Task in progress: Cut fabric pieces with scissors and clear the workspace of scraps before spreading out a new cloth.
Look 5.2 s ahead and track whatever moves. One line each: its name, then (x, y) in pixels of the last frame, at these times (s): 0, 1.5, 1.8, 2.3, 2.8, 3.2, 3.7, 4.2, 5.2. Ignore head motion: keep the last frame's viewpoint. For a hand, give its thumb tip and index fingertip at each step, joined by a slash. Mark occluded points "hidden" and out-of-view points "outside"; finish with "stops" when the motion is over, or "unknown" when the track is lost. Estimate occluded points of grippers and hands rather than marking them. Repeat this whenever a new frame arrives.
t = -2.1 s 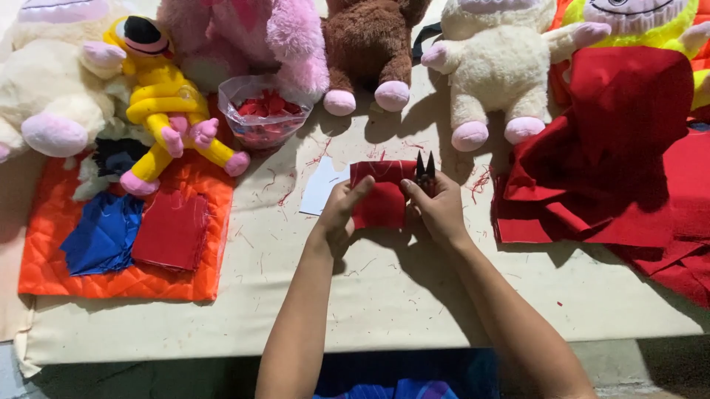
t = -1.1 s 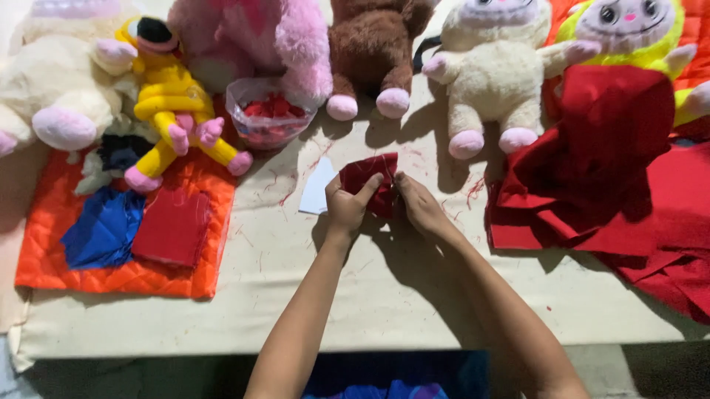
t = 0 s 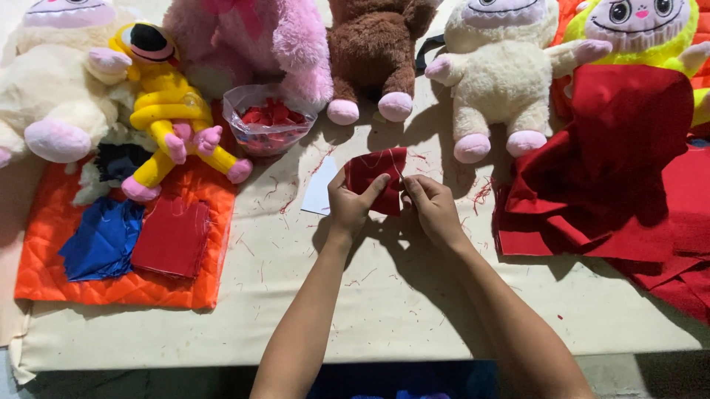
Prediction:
chalk-marked red fabric piece: (377, 180) (383, 185) (387, 187) (387, 187) (390, 190) (390, 191) (392, 190) (395, 192) (390, 196)
black thread snips: (402, 182) (408, 188) (412, 190) (412, 189) (413, 188) (412, 187) (416, 187) (418, 187) (412, 181)
left hand: (391, 178)/(377, 166) (397, 182)/(381, 165) (401, 184)/(386, 166) (401, 183)/(386, 168) (403, 184)/(388, 165) (405, 186)/(391, 164) (406, 187)/(390, 167) (408, 189)/(393, 163) (406, 199)/(394, 163)
right hand: (405, 177)/(393, 187) (413, 176)/(404, 191) (411, 173)/(400, 188) (413, 173)/(403, 188) (415, 171)/(403, 189) (413, 174)/(403, 189) (417, 171)/(406, 189) (422, 170)/(413, 193) (415, 167)/(411, 193)

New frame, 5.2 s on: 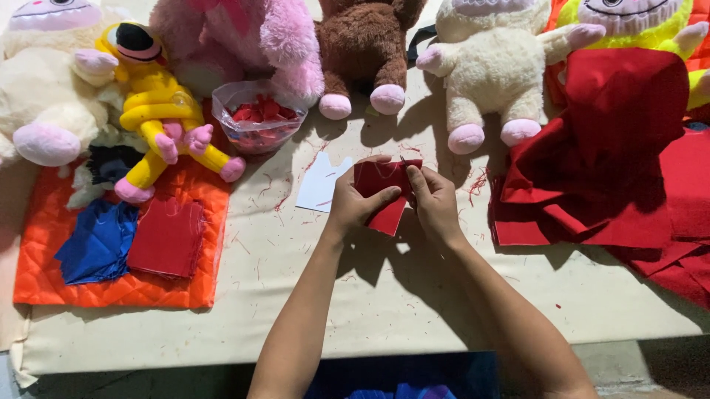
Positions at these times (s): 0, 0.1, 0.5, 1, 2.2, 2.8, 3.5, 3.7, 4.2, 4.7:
chalk-marked red fabric piece: (383, 191) (381, 191) (373, 191) (375, 193) (383, 199) (367, 195) (374, 200) (376, 199) (385, 220) (389, 175)
black thread snips: (405, 175) (404, 175) (402, 178) (407, 182) (414, 170) (412, 174) (410, 183) (422, 177) (418, 175) (447, 173)
left hand: (399, 193)/(386, 157) (399, 193)/(386, 156) (389, 193)/(379, 155) (391, 195)/(382, 158) (381, 190)/(384, 177) (307, 129)/(309, 135) (362, 178)/(347, 166) (367, 183)/(355, 178) (390, 196)/(389, 186) (389, 187)/(391, 168)
right hand: (408, 161)/(404, 188) (410, 166)/(407, 190) (408, 168)/(403, 190) (413, 163)/(404, 185) (419, 170)/(414, 175) (408, 175)/(410, 174) (410, 194)/(407, 175) (427, 184)/(422, 168) (398, 189)/(396, 179) (416, 172)/(422, 173)

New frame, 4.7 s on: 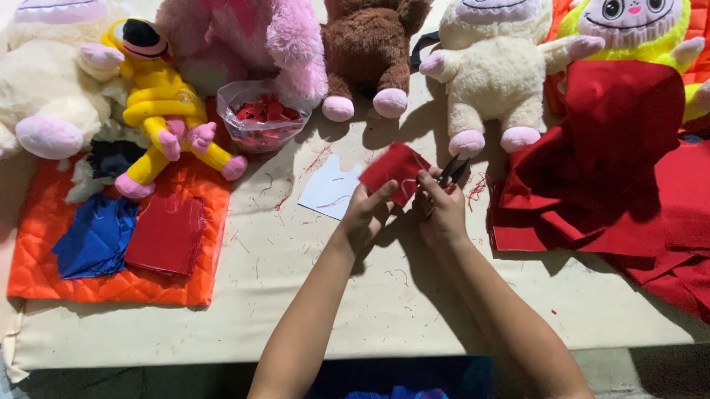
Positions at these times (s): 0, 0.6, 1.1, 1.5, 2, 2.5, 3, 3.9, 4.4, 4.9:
chalk-marked red fabric piece: (395, 173) (375, 173) (389, 178) (387, 173) (368, 162) (368, 163) (374, 164) stops
black thread snips: (451, 173) (429, 174) (425, 172) (423, 171) (402, 178) (402, 179) (405, 180) stops
left hand: (396, 184)/(397, 166) (388, 175)/(329, 129) (394, 179)/(386, 156) (381, 178)/(381, 158) (387, 174)/(361, 145) (387, 175)/(362, 146) (395, 180)/(371, 146) (395, 180)/(369, 143) (399, 182)/(375, 140) (398, 185)/(377, 143)
right hand: (421, 171)/(427, 172) (404, 182)/(406, 178) (405, 181)/(406, 176) (405, 182)/(405, 175) (409, 175)/(392, 182) (408, 175)/(394, 182) (409, 173)/(397, 185) (410, 174)/(401, 185) stops

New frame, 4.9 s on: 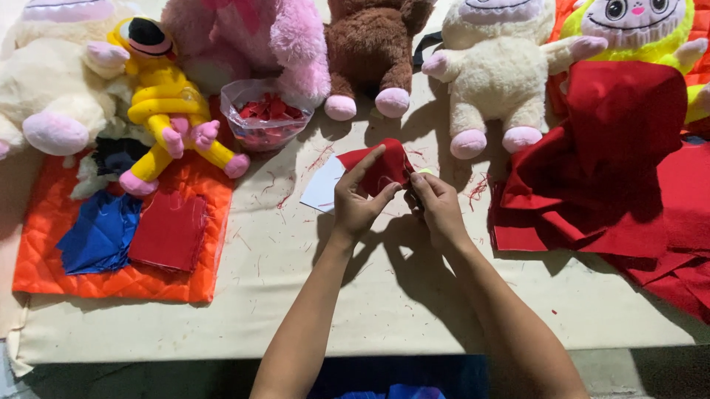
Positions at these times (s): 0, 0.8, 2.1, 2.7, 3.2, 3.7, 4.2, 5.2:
chalk-marked red fabric piece: (380, 166) (385, 169) (388, 163) (393, 165) (393, 167) (391, 168) (363, 167) (370, 168)
black thread snips: (412, 181) (413, 180) (416, 178) (420, 177) (421, 176) (422, 172) (438, 178) (440, 172)
left hand: (399, 186)/(378, 144) (404, 189)/(382, 143) (407, 187)/(379, 141) (410, 190)/(385, 144) (413, 193)/(388, 146) (411, 194)/(386, 149) (370, 170)/(350, 144) (383, 175)/(369, 146)
right hand: (415, 174)/(405, 187) (416, 171)/(407, 187) (418, 169)/(408, 184) (421, 167)/(414, 186) (424, 164)/(418, 184) (427, 163)/(420, 183) (427, 174)/(435, 166) (441, 170)/(439, 166)

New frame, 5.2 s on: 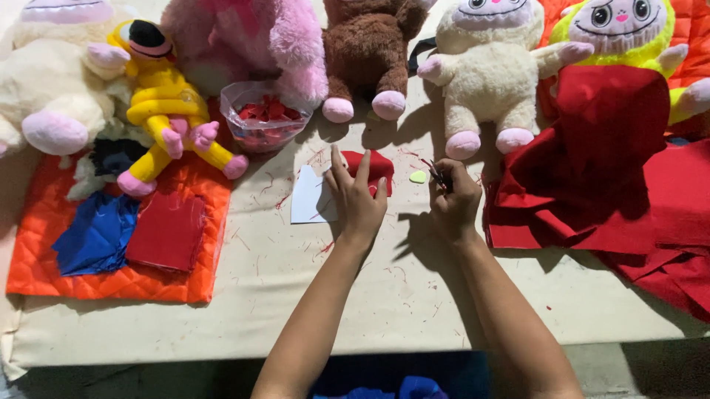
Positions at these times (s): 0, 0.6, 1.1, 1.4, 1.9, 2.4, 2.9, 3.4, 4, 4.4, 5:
chalk-marked red fabric piece: (372, 172) (365, 174) (365, 174) (365, 174) (365, 174) (365, 174) (365, 174) (369, 174) (370, 171) (381, 173) (368, 156)
black thread snips: (438, 175) (409, 188) (415, 186) (417, 185) (421, 184) (429, 176) (431, 175) (431, 174) (428, 173) (421, 173) (401, 183)
left hand: (382, 179)/(368, 150) (403, 188)/(405, 174) (343, 154)/(348, 153) (279, 105)/(278, 96) (365, 166)/(365, 156) (349, 159)/(341, 144) (347, 154)/(338, 140) (363, 167)/(345, 149) (359, 168)/(352, 137) (366, 167)/(373, 150) (367, 170)/(355, 144)
right hand: (439, 173)/(437, 170) (406, 191)/(402, 181) (405, 181)/(405, 176) (408, 181)/(407, 176) (413, 180)/(412, 177) (422, 170)/(424, 169) (424, 169)/(426, 168) (424, 169)/(424, 168) (418, 168)/(421, 164) (402, 178)/(405, 174) (407, 179)/(392, 182)

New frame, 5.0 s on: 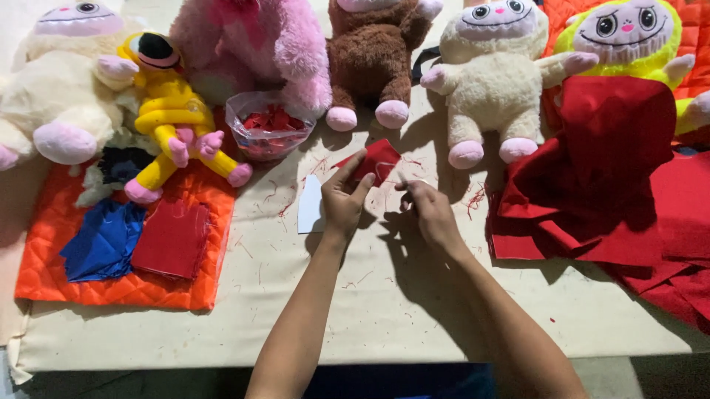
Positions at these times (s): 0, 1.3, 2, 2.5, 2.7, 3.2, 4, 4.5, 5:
chalk-marked red fabric piece: (374, 162) (379, 159) (383, 160) (383, 160) (385, 161) (385, 161) (380, 164) (408, 182) (378, 172)
black thread snips: (406, 188) (397, 190) (401, 190) (401, 192) (401, 192) (402, 190) (419, 185) (438, 177) (413, 177)
left hand: (372, 175)/(360, 149) (385, 182)/(360, 147) (394, 187)/(367, 146) (394, 189)/(366, 146) (396, 192)/(367, 148) (401, 194)/(372, 147) (380, 192)/(358, 145) (398, 194)/(398, 171) (380, 181)/(373, 156)
right hand: (412, 185)/(397, 187) (400, 186)/(388, 196) (401, 184)/(392, 187) (405, 185)/(395, 191) (404, 185)/(396, 190) (407, 185)/(395, 193) (424, 173)/(407, 183) (407, 176)/(415, 179) (424, 167)/(399, 186)

